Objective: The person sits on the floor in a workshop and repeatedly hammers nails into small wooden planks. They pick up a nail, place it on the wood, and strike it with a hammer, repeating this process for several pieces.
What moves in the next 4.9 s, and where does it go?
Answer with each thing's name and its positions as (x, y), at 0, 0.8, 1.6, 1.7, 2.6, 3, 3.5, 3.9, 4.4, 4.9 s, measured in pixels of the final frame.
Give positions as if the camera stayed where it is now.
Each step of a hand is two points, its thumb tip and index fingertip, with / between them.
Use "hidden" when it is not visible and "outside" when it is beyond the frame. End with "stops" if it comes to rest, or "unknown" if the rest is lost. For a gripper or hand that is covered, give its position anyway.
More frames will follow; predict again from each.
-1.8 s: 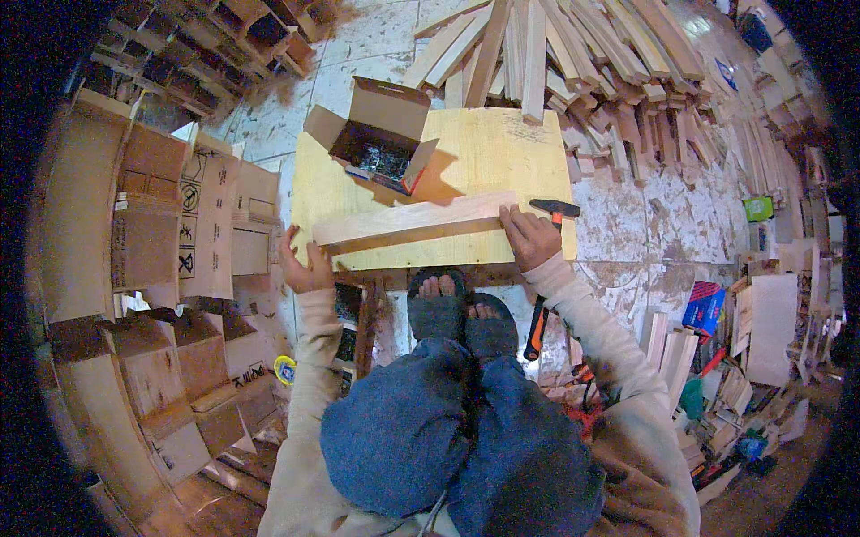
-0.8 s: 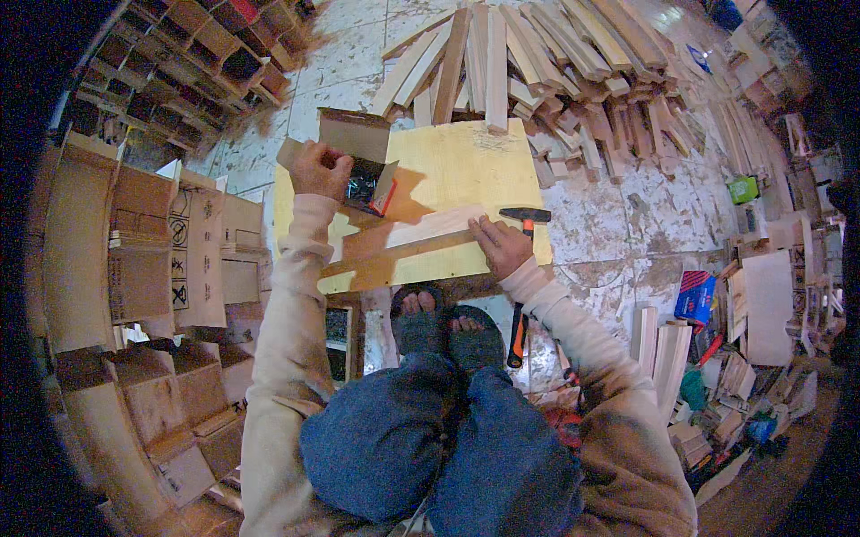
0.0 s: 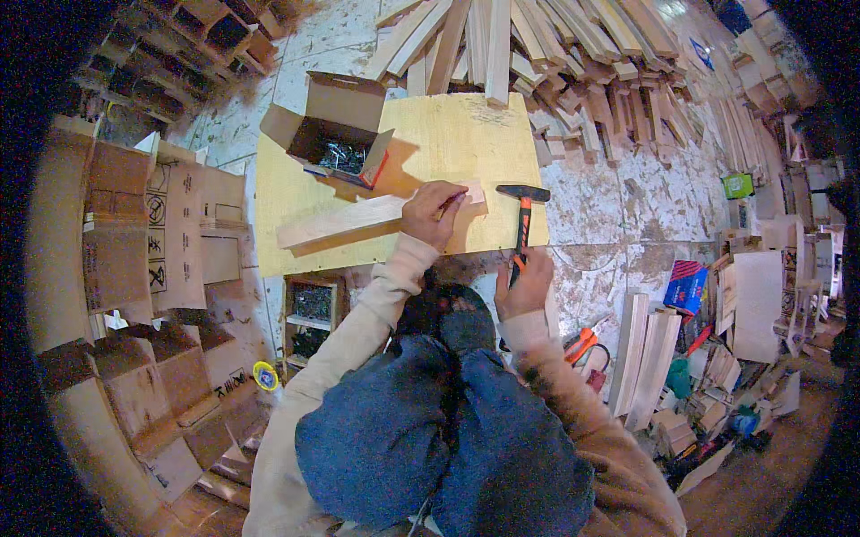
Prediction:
hammer with orange and black handle: (521, 242) (664, 372) (530, 264) (528, 260) (509, 239) (509, 237) (508, 234) (501, 230) (446, 243) (416, 252)
thick stack of plywood strips: (380, 215) (379, 215) (380, 209) (385, 207) (465, 196) stops
left hand: (459, 198)/(461, 190) (443, 189)/(439, 162) (394, 219)/(400, 193) (404, 216)/(411, 192) (336, 152)/(338, 143) (335, 155)/(330, 146) (336, 145)/(334, 140) (310, 131)/(306, 118) (370, 221)/(369, 214) (378, 230)/(361, 216)
right hand: (511, 262)/(521, 249) (571, 352)/(551, 322) (524, 306)/(522, 312) (521, 303)/(520, 310) (509, 280)/(509, 295) (508, 280)/(508, 290) (510, 278)/(509, 292) (502, 276)/(503, 290) (458, 286)/(467, 292) (444, 300)/(456, 303)

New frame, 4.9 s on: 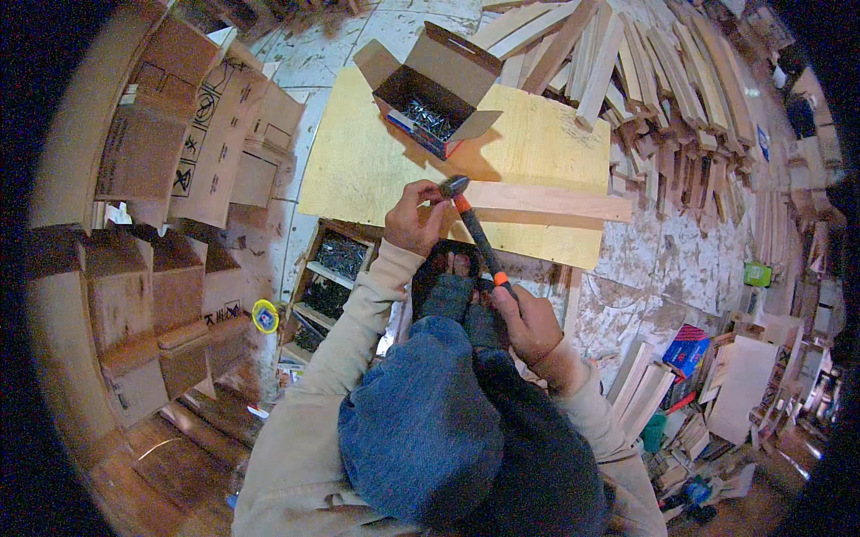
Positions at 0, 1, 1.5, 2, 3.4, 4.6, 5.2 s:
hammer with orange and black handle: (480, 239) (686, 424) (592, 304) (603, 265) (595, 228) stops
thick stack of plywood strips: (537, 199) (567, 203) (568, 204) (455, 191) (446, 207) (435, 201) (445, 193)
thin pale plywood strip: hidden hidden hidden hidden (442, 149) (438, 194) (447, 185)
left hand: (443, 204)/(432, 185) (478, 226)/(478, 193) (477, 222)/(478, 191) (414, 220)/(354, 147) (263, 149)/(290, 123) (321, 228)/(310, 210) (330, 203)/(326, 181)
right hand: (498, 296)/(502, 301) (601, 385)/(584, 372) (543, 330)/(542, 330) (583, 301)/(578, 315) (561, 231)/(574, 194) (544, 211)/(547, 197) (557, 219)/(557, 204)

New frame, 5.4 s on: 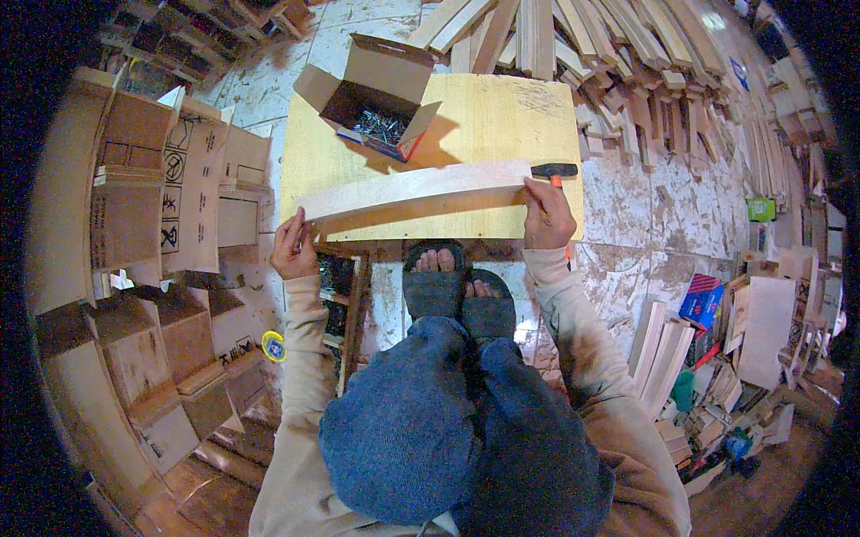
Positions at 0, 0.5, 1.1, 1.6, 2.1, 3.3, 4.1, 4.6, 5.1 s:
hammer with orange and black handle: (559, 195) (559, 195) (559, 195) (559, 195) (559, 195) (566, 209) (523, 283) (512, 274) (510, 276)
thick stack of plywood strips: (414, 193) (415, 190) (415, 188) (414, 187) (409, 191) (413, 189) (433, 181) stops
thin pale plywood strip: (414, 185) (414, 182) (414, 181) (413, 180) (408, 183) (413, 180) (433, 174) stops
left hand: (308, 228)/(301, 209) (305, 222)/(300, 201) (387, 112)/(383, 111) (383, 98)/(386, 87) (494, 176)/(491, 170) (480, 175)/(480, 151) (365, 113)/(362, 103) (365, 121)/(364, 112) (337, 112)/(338, 105)
right hand: (534, 197)/(529, 180) (524, 204)/(518, 183) (524, 205)/(513, 180) (524, 205)/(513, 180) (535, 215)/(534, 193) (549, 268)/(548, 290) (514, 308)/(507, 316) (504, 302)/(498, 303) (502, 307)/(495, 302)

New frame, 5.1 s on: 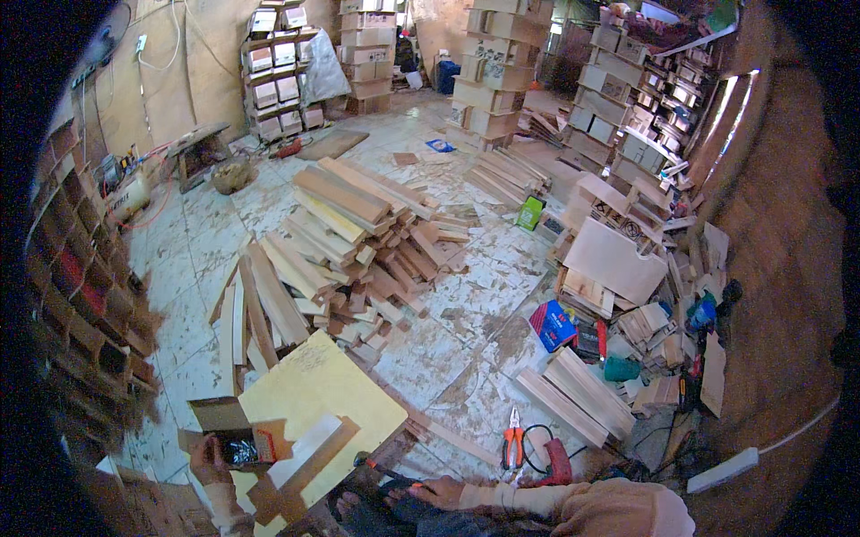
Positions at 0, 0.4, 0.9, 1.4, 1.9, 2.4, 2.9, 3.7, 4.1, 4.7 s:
hammer with orange and black handle: (390, 474) (379, 473) (282, 501) (287, 485) (364, 451) (366, 453) (365, 449) (349, 462) (363, 463) (373, 418)
thick stack of plywood strips: (308, 454) (308, 454) (308, 454) (308, 453) (360, 407) (358, 408) (356, 406) (359, 392) (358, 392) (298, 436)
thin pale plywood strip: (304, 450) (304, 450) (304, 450) (305, 450) (359, 405) (357, 406) (354, 404) (358, 389) (357, 390) (292, 430)
left hand: (215, 447)/(212, 442) (250, 520)/(243, 514) (252, 512)/(239, 508) (254, 513)/(229, 503) (327, 488)/(323, 479) (329, 488)/(326, 482) (328, 492)/(303, 476) (326, 476)/(303, 459) (324, 475)/(301, 457) (264, 494)/(244, 471)
right hand: (410, 493)/(411, 492) (405, 490)/(415, 489) (312, 516)/(325, 514) (314, 498)/(335, 497) (390, 469)/(408, 468) (388, 472)/(404, 472) (392, 470)/(407, 472) (371, 476)/(391, 487) (389, 487)/(398, 482) (374, 446)/(374, 439)

